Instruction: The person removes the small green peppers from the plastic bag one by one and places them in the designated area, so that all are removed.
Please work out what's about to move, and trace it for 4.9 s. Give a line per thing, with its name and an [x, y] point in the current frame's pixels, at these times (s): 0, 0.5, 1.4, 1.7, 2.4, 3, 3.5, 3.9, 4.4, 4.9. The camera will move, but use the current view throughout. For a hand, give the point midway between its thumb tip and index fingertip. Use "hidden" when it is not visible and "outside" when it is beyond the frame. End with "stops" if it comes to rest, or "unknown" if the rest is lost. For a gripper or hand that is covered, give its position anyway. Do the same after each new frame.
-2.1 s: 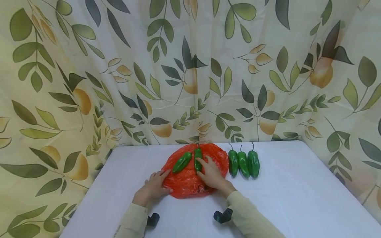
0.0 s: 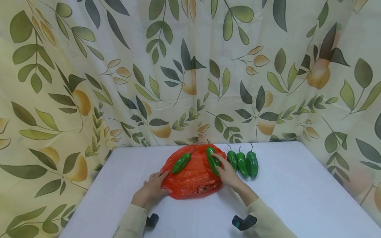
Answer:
small green pepper: [213, 161] [221, 162] [235, 160] [244, 157] [256, 155] [261, 158] [264, 162] [265, 164] stops
right hand: [221, 159] [228, 163] [240, 161] [248, 158] [260, 158] [265, 159] [269, 162] [269, 165] stops

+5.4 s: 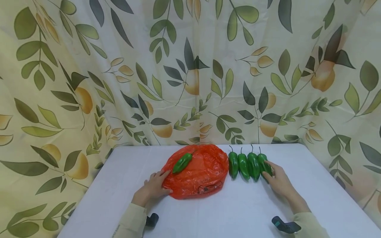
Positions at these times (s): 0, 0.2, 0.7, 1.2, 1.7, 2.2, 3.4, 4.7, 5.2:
right hand: [270, 166] [271, 165] [271, 162] [264, 162] [255, 162] [244, 167] [224, 168] [195, 171] [189, 167]

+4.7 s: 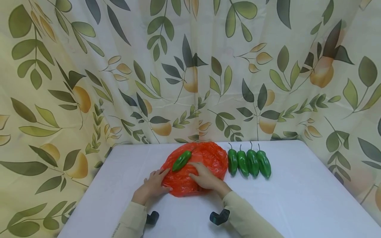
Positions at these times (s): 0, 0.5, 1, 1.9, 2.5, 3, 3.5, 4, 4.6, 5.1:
small green pepper: [182, 161] [182, 160] [181, 161] [191, 162] [202, 166] [209, 165] [219, 166] [226, 160] [238, 154] [250, 150]
right hand: [194, 169] [189, 165] [183, 167] [195, 168] [207, 171] [214, 170] [223, 168] [231, 163] [243, 158] [255, 154]

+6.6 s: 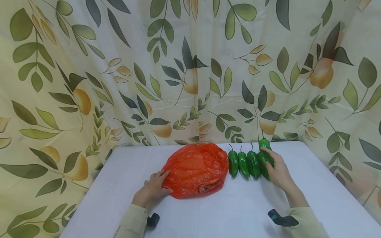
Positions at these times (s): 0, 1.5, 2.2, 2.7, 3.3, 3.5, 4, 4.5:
small green pepper: [267, 152] [277, 162] [276, 163] stops
right hand: [270, 154] [283, 161] [282, 164] stops

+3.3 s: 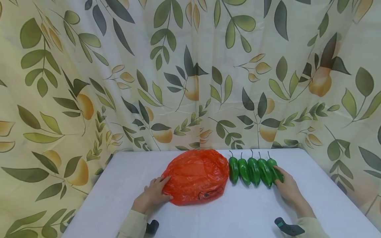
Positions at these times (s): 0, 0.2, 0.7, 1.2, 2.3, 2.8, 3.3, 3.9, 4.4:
left hand: [178, 187] [178, 187] [178, 187] [178, 187] [178, 187] [178, 186] [177, 184] [176, 179] [176, 175]

